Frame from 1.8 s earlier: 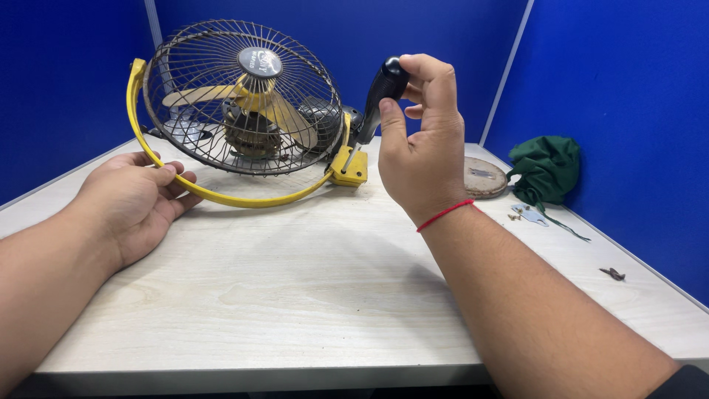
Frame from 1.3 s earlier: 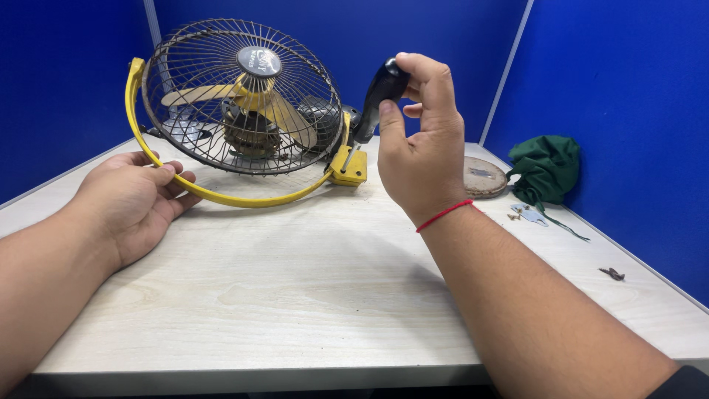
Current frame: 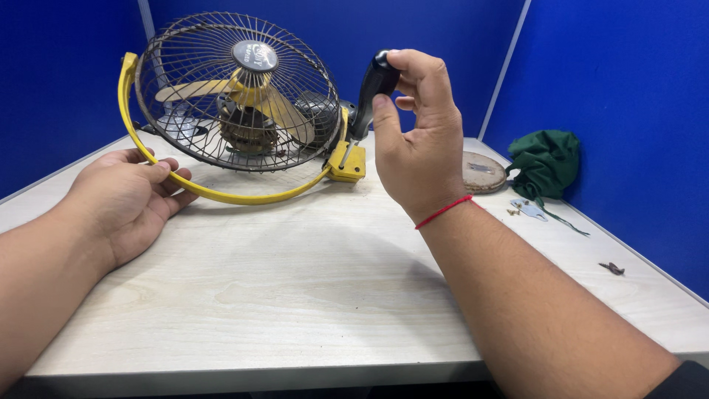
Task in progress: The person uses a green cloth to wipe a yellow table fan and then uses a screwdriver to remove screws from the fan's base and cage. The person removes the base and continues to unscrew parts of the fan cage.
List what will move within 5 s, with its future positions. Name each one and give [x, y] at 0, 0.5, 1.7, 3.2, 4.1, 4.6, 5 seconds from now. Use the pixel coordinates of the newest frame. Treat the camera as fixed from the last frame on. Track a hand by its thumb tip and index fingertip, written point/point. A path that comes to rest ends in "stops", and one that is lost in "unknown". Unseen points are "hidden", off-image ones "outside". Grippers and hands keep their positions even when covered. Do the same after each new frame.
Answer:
black-handled screwdriver: [367, 109] [374, 115] [371, 102] [354, 218] stops
yellow clamp half with screws: [349, 160] [349, 160] [349, 160] [350, 155] [347, 129] [381, 142] [439, 137]
right hand: [372, 98]/[386, 67] [366, 89]/[399, 65] [386, 73]/[362, 44] [347, 179]/[354, 143] [353, 146]/[359, 147] [383, 150]/[392, 155] [446, 130]/[423, 144]

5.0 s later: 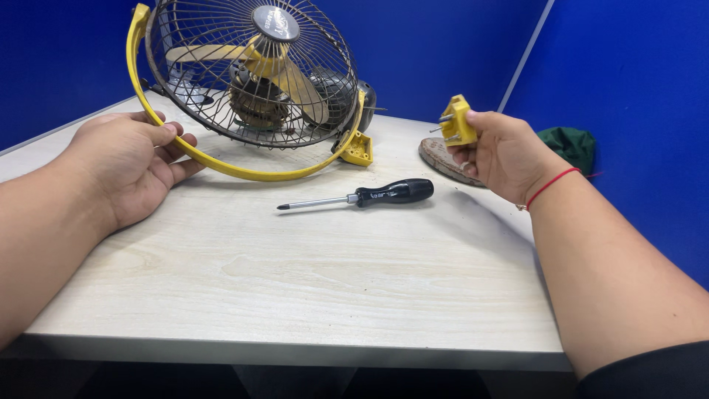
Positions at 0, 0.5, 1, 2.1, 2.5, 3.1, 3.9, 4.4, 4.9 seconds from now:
yellow table fan with wire cage: [246, 78] [247, 74] [246, 75] [210, 58] [213, 57] [220, 63] [245, 80] [225, 69] [254, 70]
yellow clamp half with screws: [458, 122] [492, 128] [509, 154] hidden hidden [506, 178] stops
yellow clamp half with black knob: [356, 151] [356, 151] [356, 151] [350, 146] [388, 155] [444, 174] [444, 174] hidden hidden
left hand: [171, 122]/[180, 125] [170, 119]/[182, 126] [171, 119]/[180, 122] [139, 117]/[154, 127] [138, 115]/[160, 121] [142, 117]/[148, 127] [168, 118]/[146, 92] [144, 116]/[155, 114] [140, 119]/[162, 126]
right hand: [466, 115]/[440, 129] [514, 123]/[470, 130] [515, 144]/[492, 152] [354, 174]/[364, 134] [395, 173]/[411, 153] [424, 114]/[441, 119] [414, 121]/[430, 100] [376, 104]/[383, 101] [353, 55]/[343, 59]

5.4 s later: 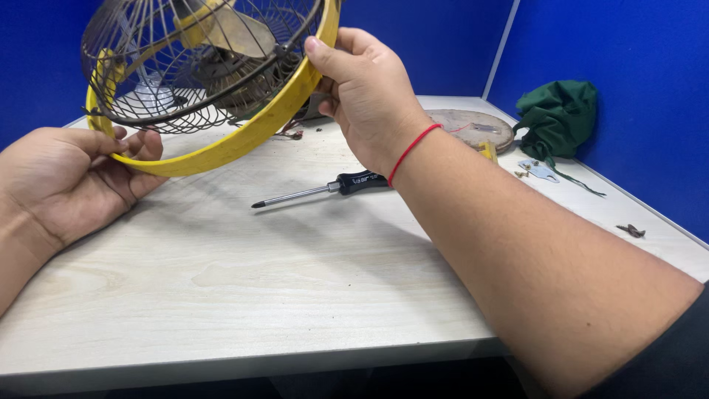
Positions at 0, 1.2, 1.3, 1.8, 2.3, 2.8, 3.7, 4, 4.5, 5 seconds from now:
yellow table fan with wire cage: [211, 67] [223, 81] [224, 83] [219, 81] [222, 86] [215, 84] [211, 80] [212, 82] stops
left hand: [106, 142]/[128, 137] [119, 126]/[106, 103] [121, 123]/[119, 100] [118, 122]/[116, 114] [129, 117]/[113, 94] [138, 100]/[105, 101] [136, 97]/[113, 109] [139, 98]/[116, 112] [117, 100]/[100, 118] [112, 110]/[103, 105]
right hand: [308, 40]/[301, 40] [365, 73]/[363, 81] [364, 73]/[360, 82] [357, 81]/[356, 77] [307, 150]/[352, 111] [316, 147]/[345, 131] [327, 136]/[337, 120] [328, 139]/[338, 123] [332, 155]/[349, 118] [330, 157]/[351, 123]

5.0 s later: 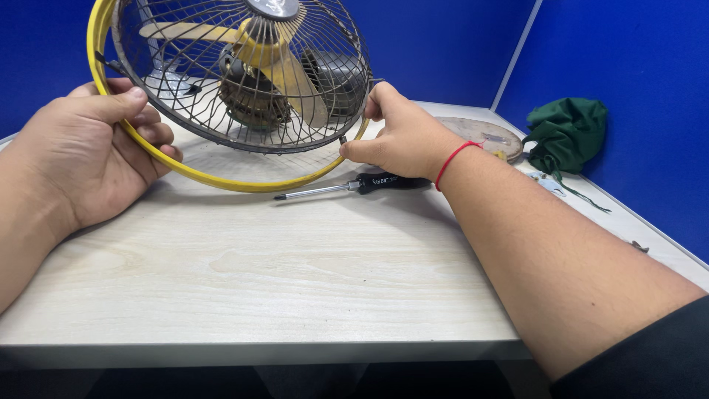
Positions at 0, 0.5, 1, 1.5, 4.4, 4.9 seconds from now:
yellow table fan with wire cage: [236, 75] [229, 69] [201, 70] [211, 69] [206, 96] [205, 91]
black-handled screwdriver: [364, 183] [364, 183] [364, 183] [364, 183] [348, 46] [344, 38]
left hand: [137, 92]/[129, 86] [82, 82]/[90, 97] [38, 77]/[59, 87] [72, 126]/[68, 162] outside/[56, 84] outside/[56, 87]
right hand: [346, 154]/[368, 122] [326, 121]/[360, 108] [341, 100]/[348, 103] [360, 66]/[358, 76] outside/[346, 3] [359, 30]/[339, 32]

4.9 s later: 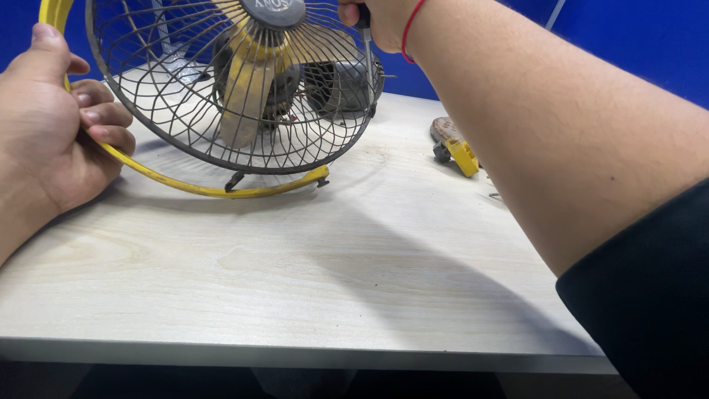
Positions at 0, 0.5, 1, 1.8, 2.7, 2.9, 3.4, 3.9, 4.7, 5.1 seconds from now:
yellow table fan with wire cage: [222, 81] [220, 73] [231, 72] [229, 68] [219, 63] [220, 63] [217, 62] [219, 68] [202, 68] [201, 61]
black-handled screwdriver: [366, 35] [357, 27] [357, 32] [341, 8] [352, 22] [366, 20] [362, 22] [338, 33] [411, 61] [352, 174]
left hand: [24, 30]/[77, 69] [18, 22]/[69, 64] [39, 21]/[74, 62] [62, 31]/[93, 64] [46, 26]/[81, 59] [47, 28]/[84, 62] [45, 32]/[83, 66] [48, 28]/[82, 63] [16, 27]/[66, 67] [24, 39]/[74, 73]
right hand: [378, 28]/[359, 29] [353, 1]/[352, 5] outside outside outside outside outside outside outside/[382, 13] [326, 197]/[355, 190]

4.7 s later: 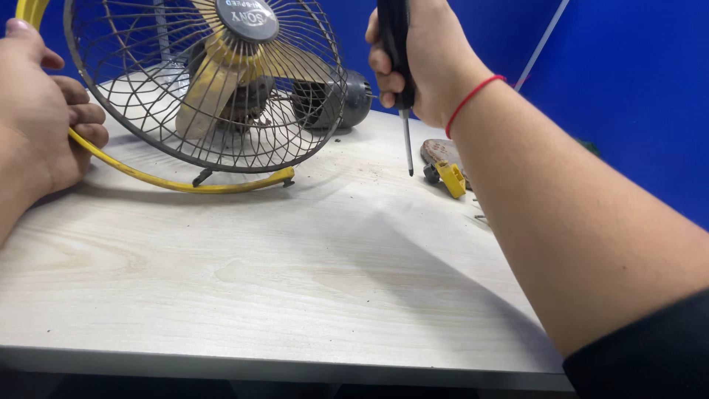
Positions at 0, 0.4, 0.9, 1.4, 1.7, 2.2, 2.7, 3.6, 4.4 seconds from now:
black-handled screwdriver: [401, 89] [343, 195] [378, 207] [378, 207] [378, 207] [378, 207] [421, 123] [404, 56] [350, 37]
left hand: [5, 27]/[55, 69] [12, 39]/[62, 75] [9, 46]/[56, 83] [3, 44]/[54, 78] [5, 42]/[57, 77] [12, 39]/[63, 77] [37, 65]/[68, 84] [37, 63]/[58, 83] [25, 61]/[56, 81]
right hand: outside/[375, 40] [314, 212]/[342, 206] [332, 101]/[332, 117] [332, 108]/[339, 129] [332, 111]/[340, 125] [381, 204]/[354, 188] [386, 139]/[391, 103] [404, 15]/outside outside/[318, 5]

